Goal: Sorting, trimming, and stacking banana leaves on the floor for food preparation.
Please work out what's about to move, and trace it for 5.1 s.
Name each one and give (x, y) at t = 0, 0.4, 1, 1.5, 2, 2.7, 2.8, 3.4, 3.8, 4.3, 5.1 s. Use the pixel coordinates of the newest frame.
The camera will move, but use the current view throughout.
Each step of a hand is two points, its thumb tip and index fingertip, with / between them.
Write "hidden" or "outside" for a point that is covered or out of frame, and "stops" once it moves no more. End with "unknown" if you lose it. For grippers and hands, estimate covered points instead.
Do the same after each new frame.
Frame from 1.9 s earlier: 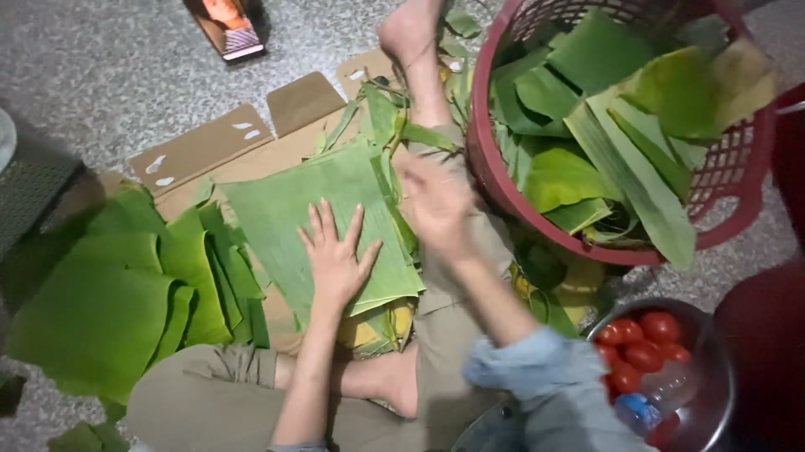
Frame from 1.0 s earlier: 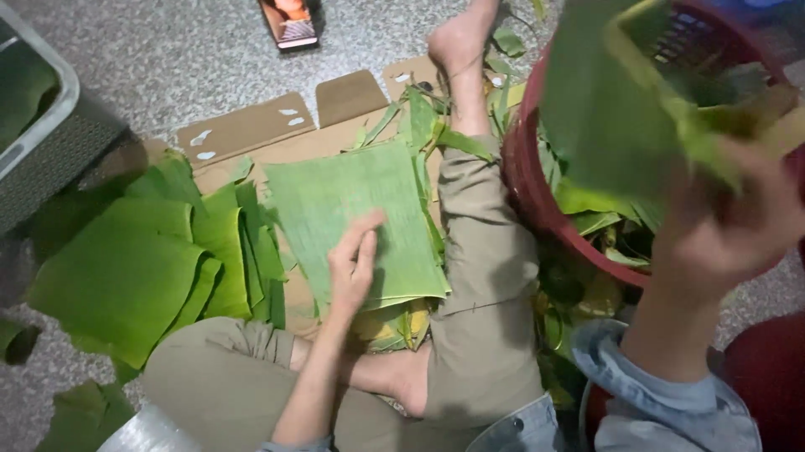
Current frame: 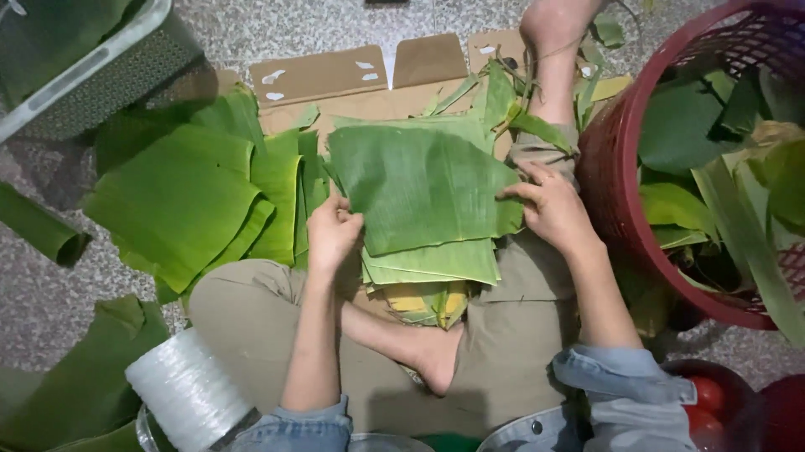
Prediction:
dark green banana leaf sheet: (421, 186) (428, 195) (430, 197) (416, 192) (403, 194) (444, 205) (444, 205) (403, 185) (355, 166) (214, 205) (205, 205)
rounded green leaf offcut: hidden hidden hidden hidden (453, 327) (378, 194) (415, 187) (510, 242) (440, 198) (439, 207) (439, 207)
yellow-edged green banana leaf: (780, 182) (780, 182) (780, 182) (780, 182) (780, 182) (780, 182) (780, 182) (780, 182) (780, 182) (780, 182) outside
left hand: (359, 222)/(353, 210) (361, 215)/(354, 179) (434, 215)/(444, 190) (434, 215)/(443, 191) (432, 207)/(440, 179) (360, 222)/(364, 218) (410, 242)/(399, 232) (419, 251)/(423, 212) (300, 219)/(306, 206) (292, 220)/(254, 185) (335, 216)/(327, 187)
right hand: (527, 202)/(501, 195) (535, 218)/(507, 209) (472, 259)/(452, 226) (469, 233)/(461, 216) (491, 307)/(480, 289) (594, 244)/(657, 209) (555, 260)/(589, 238) (525, 251)/(529, 223) (444, 201)/(458, 194) (494, 209)/(512, 184) outside

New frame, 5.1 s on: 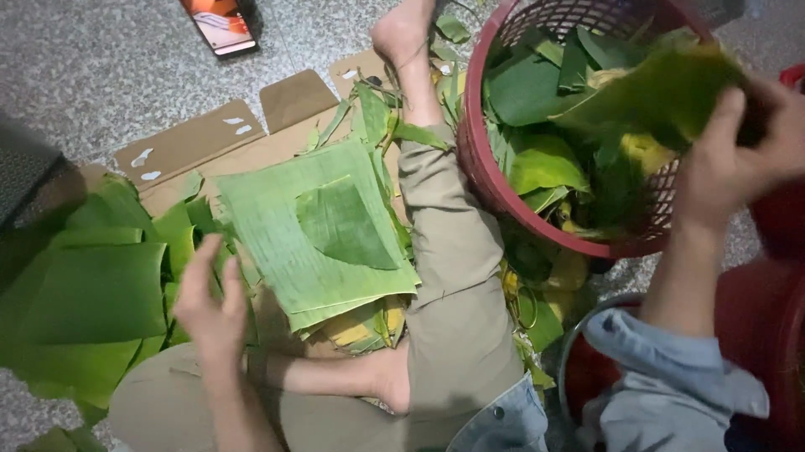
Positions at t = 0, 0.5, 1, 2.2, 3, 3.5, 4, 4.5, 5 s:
yellow-edged green banana leaf: (654, 98) (544, 245) (543, 259) (538, 351) (577, 138) (549, 138) stops
tapered yellow-green leaf piece: hidden hidden hidden hidden (468, 347) (438, 319) (419, 311) (362, 260) (315, 225)
left hand: (231, 264)/(213, 239) (450, 296)/(441, 297) (459, 291)/(453, 281) (453, 288)/(467, 261) (477, 301)/(484, 272) (410, 298)/(409, 264) (392, 296)/(397, 296) (268, 251)/(262, 217) (268, 246)/(240, 231)
right hand: (736, 87)/(745, 75) (460, 335)/(447, 315) (478, 228)/(472, 208) (520, 284)/(512, 280) (595, 183)/(593, 155) (469, 311)/(465, 291) (451, 292)/(457, 275) (428, 256)/(431, 248) (380, 236)/(381, 230)

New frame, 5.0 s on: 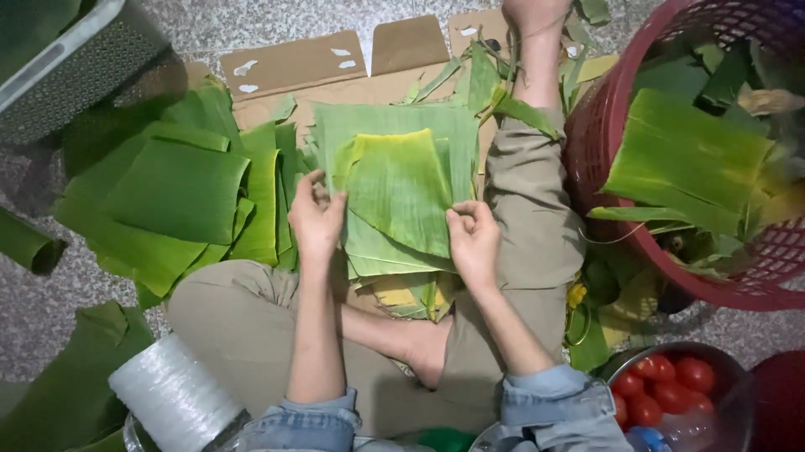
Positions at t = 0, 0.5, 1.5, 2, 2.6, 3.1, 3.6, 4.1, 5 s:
yellow-edged green banana leaf: (686, 161) (686, 161) (724, 147) (527, 275) (447, 228) (375, 188) (507, 331) (488, 315) (477, 248)
left hand: (344, 196)/(320, 174) (323, 209)/(309, 186) (395, 220)/(389, 192) (480, 285)/(482, 260) (402, 217)/(409, 202) (342, 203)/(355, 210) (477, 290)/(491, 285) (452, 242)/(483, 232) (442, 271)/(468, 226)
right hand: (455, 217)/(457, 211) (573, 209)/(581, 192) (774, 190)/(781, 144) (620, 288)/(596, 274) (708, 293)/(666, 290) (773, 353)/(764, 359) (538, 315)/(534, 294) (542, 306)/(518, 308) (506, 236)/(509, 218)

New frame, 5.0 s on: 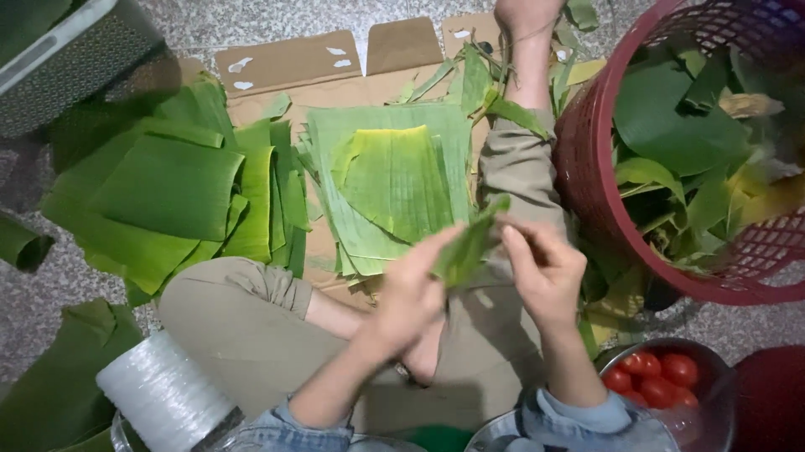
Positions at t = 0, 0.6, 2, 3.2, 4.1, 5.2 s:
dark green banana leaf sheet: (170, 187) (170, 187) (170, 187) (170, 187) (163, 182) (288, 220)
yellow-edged green banana leaf: (468, 245) (402, 186) stops
dark oval banana leaf piece: (673, 122) (673, 122) (671, 128) (530, 289) (702, 214) (702, 214)
left hand: (433, 267)/(459, 222) (392, 188)/(399, 164) (425, 222)/(424, 196) (423, 305)/(447, 271) (177, 187)/(131, 175) (252, 232)/(250, 207)
right hand: (496, 232)/(499, 214) (423, 160)/(441, 134) (711, 142)/(717, 135) (618, 279)/(619, 269) (552, 326)/(569, 317) (542, 380)/(529, 372)

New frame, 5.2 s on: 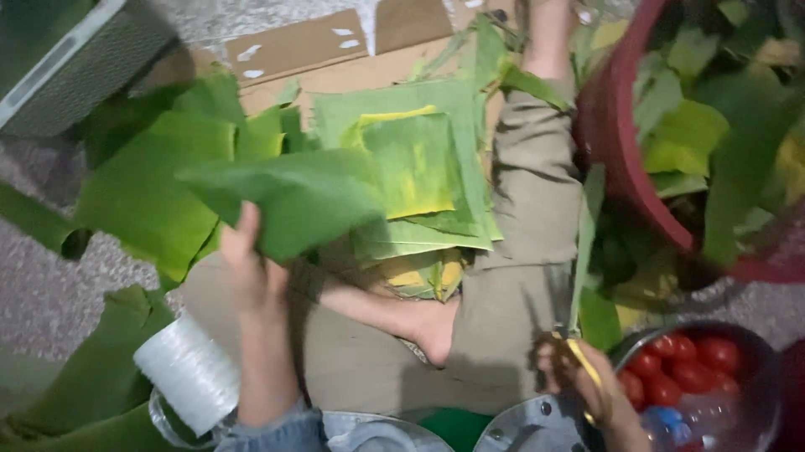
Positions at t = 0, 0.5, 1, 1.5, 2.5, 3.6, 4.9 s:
dark green banana leaf sheet: (289, 197) (480, 256) (478, 251) (487, 280) (504, 309) (420, 188) (403, 159)
yellow-handled scissors: (566, 345) (566, 354) (552, 347) (563, 352) (563, 352) (577, 283) (577, 283)
left hand: (252, 209)/(251, 185) (437, 275)/(446, 252) (438, 276)/(446, 255) (449, 294)/(453, 270) (441, 292)/(449, 287) (409, 256)/(392, 224) (417, 182)/(419, 152)
right hand: (562, 357)/(548, 349) (574, 388)/(529, 344) (549, 372)/(524, 360) (571, 371)/(518, 358) (548, 366)/(532, 355) (478, 241)/(491, 198) (439, 183)/(447, 142)

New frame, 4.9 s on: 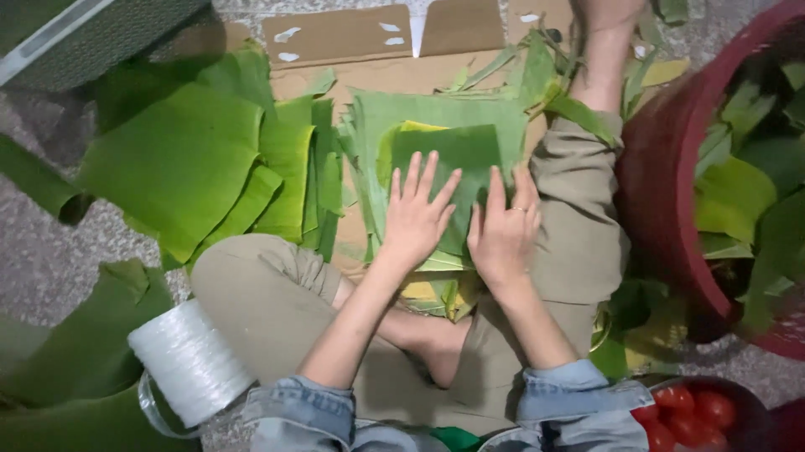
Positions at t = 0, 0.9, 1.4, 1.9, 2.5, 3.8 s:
dark green banana leaf sheet: (447, 182) (435, 183) (462, 208) hidden hidden hidden
large bright green banana leaf: (174, 169) (163, 147) (364, 273) (426, 183) (428, 174) (428, 174)
small lime green leaf piece: (735, 201) (735, 201) (735, 201) (735, 201) (709, 199) (491, 266)
left hand: (452, 204)/(459, 173) (184, 184)/(174, 152) (333, 269)/(324, 205) (470, 225)/(474, 186) (465, 224)/(466, 184) (488, 280)/(492, 271)
right hand: (475, 208)/(493, 170) (428, 210)/(443, 169) (445, 279)/(443, 254) (485, 200)/(503, 185) (691, 237)/(727, 192) (512, 286)/(508, 239)

